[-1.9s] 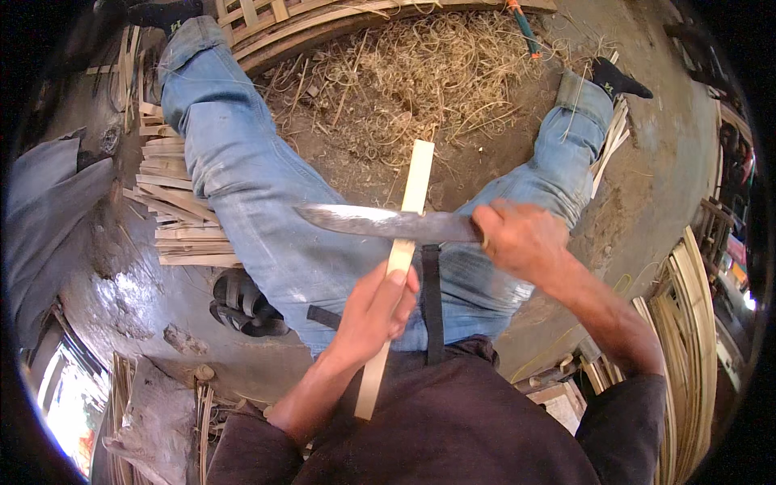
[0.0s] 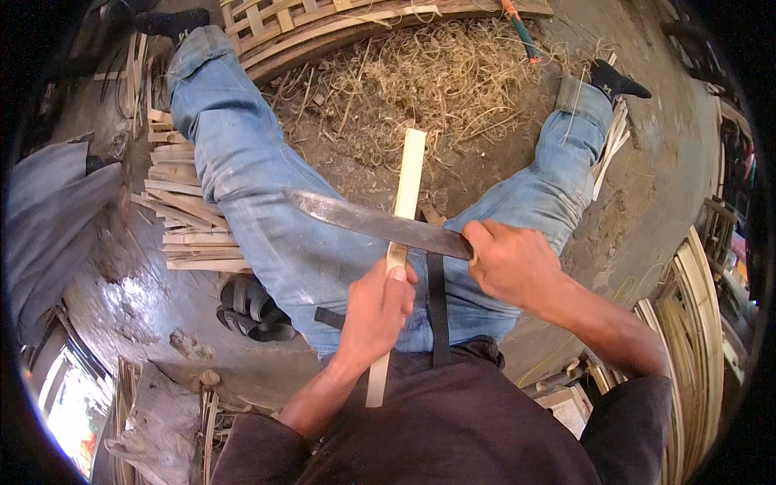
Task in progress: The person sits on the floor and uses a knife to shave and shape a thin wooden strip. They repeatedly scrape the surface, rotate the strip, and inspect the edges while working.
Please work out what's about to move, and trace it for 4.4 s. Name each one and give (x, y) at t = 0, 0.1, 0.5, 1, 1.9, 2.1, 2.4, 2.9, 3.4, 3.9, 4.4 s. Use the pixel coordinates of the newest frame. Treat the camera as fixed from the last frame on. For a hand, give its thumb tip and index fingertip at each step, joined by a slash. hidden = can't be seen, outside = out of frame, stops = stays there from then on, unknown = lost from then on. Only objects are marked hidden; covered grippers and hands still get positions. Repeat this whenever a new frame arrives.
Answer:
large knife with wooden handle: (412, 233) (411, 231) (400, 218) (461, 126) (427, 128) (392, 195) (403, 229) (396, 243) (412, 184) (421, 161) (457, 84)
left hand: (398, 271)/(408, 283) (397, 268)/(408, 281) (395, 267)/(406, 280) (402, 263)/(414, 277) (407, 250)/(427, 260) (394, 245)/(419, 260) (397, 247)/(419, 265) (400, 247)/(420, 265) (405, 251)/(422, 272) (405, 261)/(424, 281) (404, 264)/(426, 284)
right hand: (476, 241)/(481, 228) (471, 251)/(476, 237) (462, 241)/(466, 228) (494, 195)/(500, 189) (410, 211)/(426, 182) (441, 248)/(449, 214) (470, 246)/(471, 232) (473, 223)/(477, 216) (481, 203)/(484, 199) (489, 202)/(491, 195) (514, 152)/(515, 144)

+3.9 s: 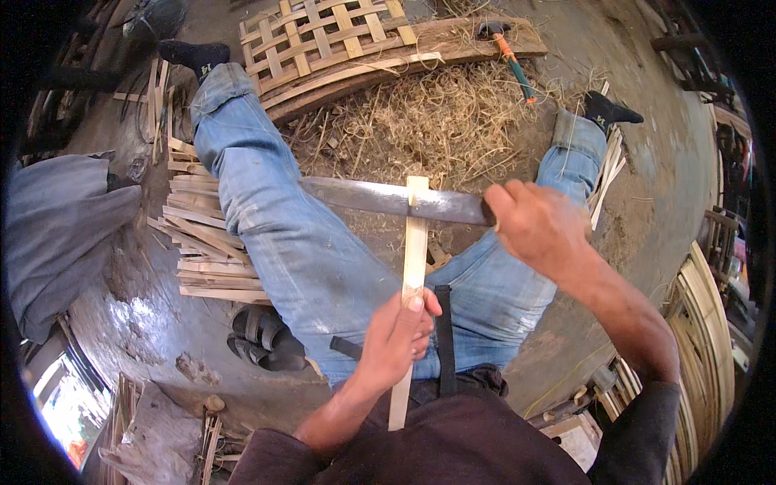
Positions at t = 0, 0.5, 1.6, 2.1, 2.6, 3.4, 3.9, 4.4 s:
large knife with wooden handle: (430, 204) (462, 132) (380, 333) (426, 293) (438, 248) (496, 143) (425, 223) (475, 135)
left hand: (417, 293)/(433, 312) (415, 296)/(435, 315) (403, 282)/(434, 294) (402, 285)/(431, 302) (407, 282)/(433, 304) (412, 287)/(438, 305) (416, 263)/(442, 290) (409, 273)/(433, 303)
right hand: (492, 239)/(494, 232) (513, 193)/(513, 185) (445, 335)/(451, 320) (504, 285)/(507, 273) (506, 266)/(511, 255) (471, 207)/(480, 192) (486, 244)/(498, 221) (530, 204)/(530, 191)

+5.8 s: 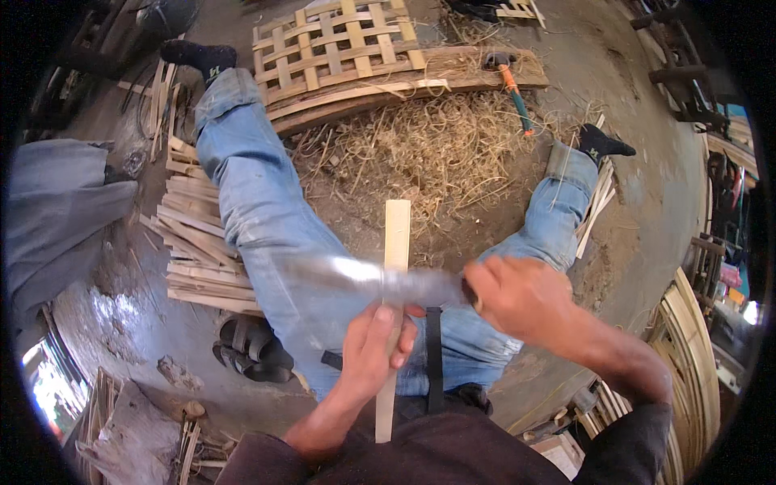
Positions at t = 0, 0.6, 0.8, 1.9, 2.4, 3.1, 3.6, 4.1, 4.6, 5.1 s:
thin pale wooden strip: (392, 312) (405, 312) (404, 313) (394, 302) (396, 307) (424, 282) (417, 292) (412, 304) (406, 307) (404, 311)
large knife with wooden handle: (412, 286) (425, 247) (423, 261) (384, 300) (404, 319) (432, 280) (456, 223) (457, 162) (422, 297) (420, 283)
left hand: (383, 306)/(414, 313) (399, 302)/(425, 317) (399, 300)/(424, 316) (387, 313)/(417, 314) (392, 311)/(413, 327) (412, 319)/(433, 330) (406, 333)/(424, 346) (408, 311)/(431, 323) (395, 307)/(419, 332) (398, 319)/(419, 336)
right hand: (480, 277)/(480, 269) (485, 271)/(491, 255) (486, 271)/(491, 258) (450, 311)/(463, 296) (473, 311)/(473, 299) (502, 287)/(502, 280) (506, 261)/(510, 252) (431, 241)/(442, 223) (501, 286)/(494, 274) (498, 270)/(502, 260)

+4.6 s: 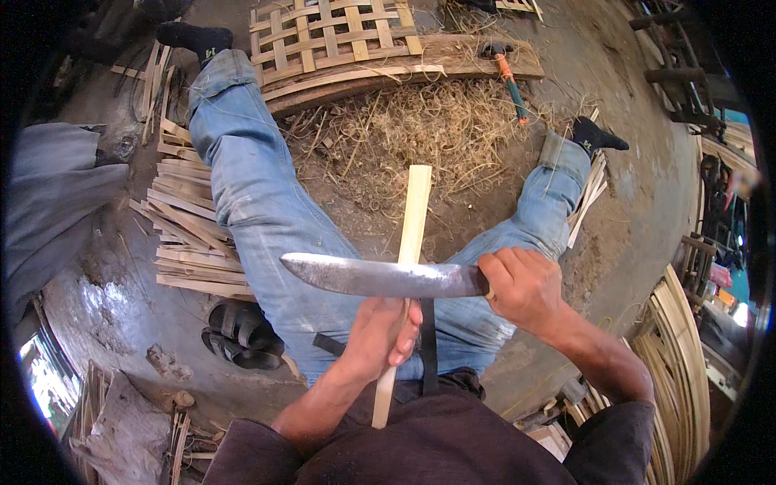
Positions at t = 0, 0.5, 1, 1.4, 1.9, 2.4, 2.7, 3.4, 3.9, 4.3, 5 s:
thin pale wooden strip: (404, 289) (401, 292) (415, 297) (413, 285) (408, 298) (403, 302) (265, 243) (309, 168) (324, 166) (319, 177) (344, 173)
large knife with wooden handle: (418, 280) (417, 265) (506, 146) (476, 211) (442, 228) (502, 152) (473, 130) (433, 201) (358, 218) (315, 237) (311, 232)
left hand: (393, 288)/(415, 315) (395, 300)/(416, 318) (414, 305)/(426, 318) (420, 258)/(442, 278) (411, 273)/(427, 295) (408, 275)/(426, 295) (231, 206)/(266, 196) (214, 184)/(222, 153) (247, 176)/(244, 151) (191, 231)/(223, 185) (202, 251)/(260, 209)
right hand: (498, 271)/(491, 258) (497, 254)/(500, 244) (482, 219)/(489, 204) (457, 249)/(468, 219) (518, 237)/(518, 221) (521, 230)/(524, 213) (491, 210)/(503, 191) (438, 259)/(446, 237) (374, 272)/(378, 244) (353, 294)/(359, 261) (361, 272)/(357, 252)

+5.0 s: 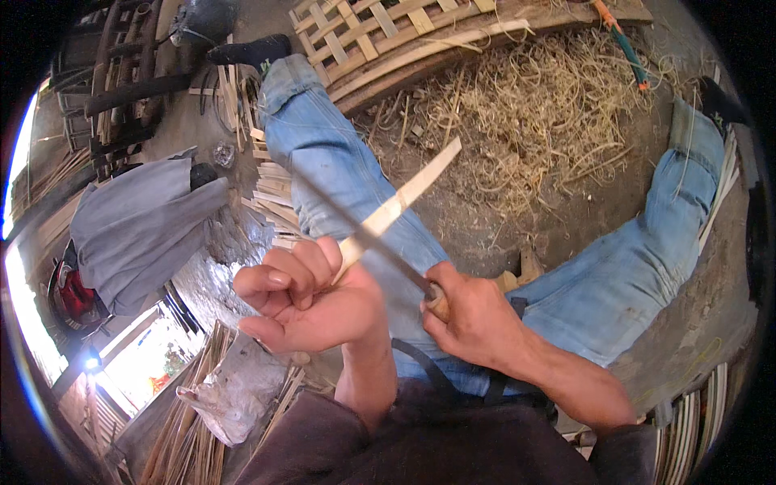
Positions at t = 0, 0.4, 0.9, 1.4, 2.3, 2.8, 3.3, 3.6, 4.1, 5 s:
thin pale wooden strip: (376, 224) (390, 226) (377, 216) (410, 202) (394, 209) (396, 213) (417, 216) (413, 219) (415, 218) (421, 222)
large knife with wooden handle: (386, 252) (445, 208) (372, 258) (385, 248) (401, 223) (400, 233) (408, 223) (412, 230) (395, 238) (420, 241)
left hand: (232, 337)/(279, 289) (239, 334)/(290, 284) (222, 284)/(259, 264) (258, 230)/(285, 233) (232, 223)/(267, 231) (229, 224)/(263, 237) (237, 284)/(310, 246) (221, 289)/(300, 256) (234, 307)/(315, 264) (245, 330)/(319, 287)
right hand: (435, 297)/(437, 271) (458, 268)/(466, 246) (421, 321)/(424, 287) (423, 305)/(428, 277) (424, 303)/(434, 271) (425, 304)/(434, 275) (436, 294)/(447, 269) (439, 296)/(451, 271) (439, 294)/(455, 272) (448, 300)/(455, 269)

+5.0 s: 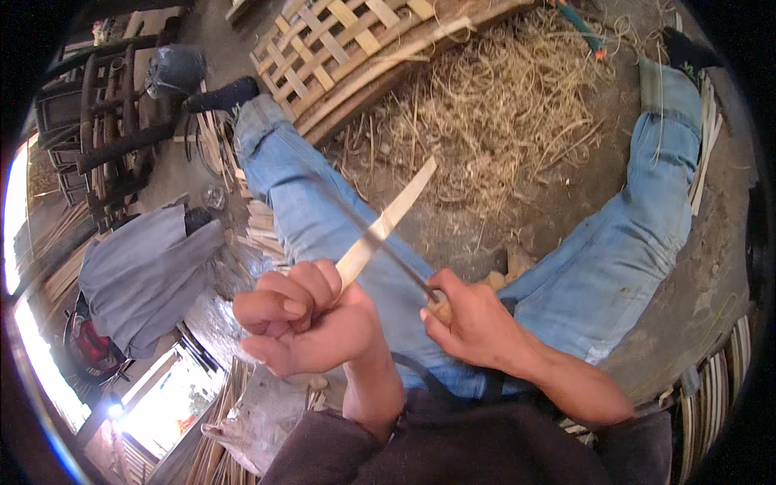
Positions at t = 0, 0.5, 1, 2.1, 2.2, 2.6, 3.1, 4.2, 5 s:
large knife with wooden handle: (394, 257) (391, 243) (373, 249) (406, 235) (373, 264) (415, 233) (428, 241) (388, 262) (386, 272)
left hand: (226, 354)/(287, 313) (217, 333)/(276, 303) (211, 309)/(257, 298) (212, 311)/(261, 299) (215, 321)/(267, 306) (215, 331)/(274, 309) (270, 378)/(312, 331) (218, 346)/(278, 315) (225, 299)/(272, 298)
right hand: (428, 309)/(433, 278) (422, 305)/(434, 273) (404, 318)/(410, 290) (426, 299)/(433, 272) (426, 310)/(432, 283) (432, 292)/(435, 267) (455, 292)/(462, 271) (431, 313)/(436, 285) (426, 320)/(428, 298)

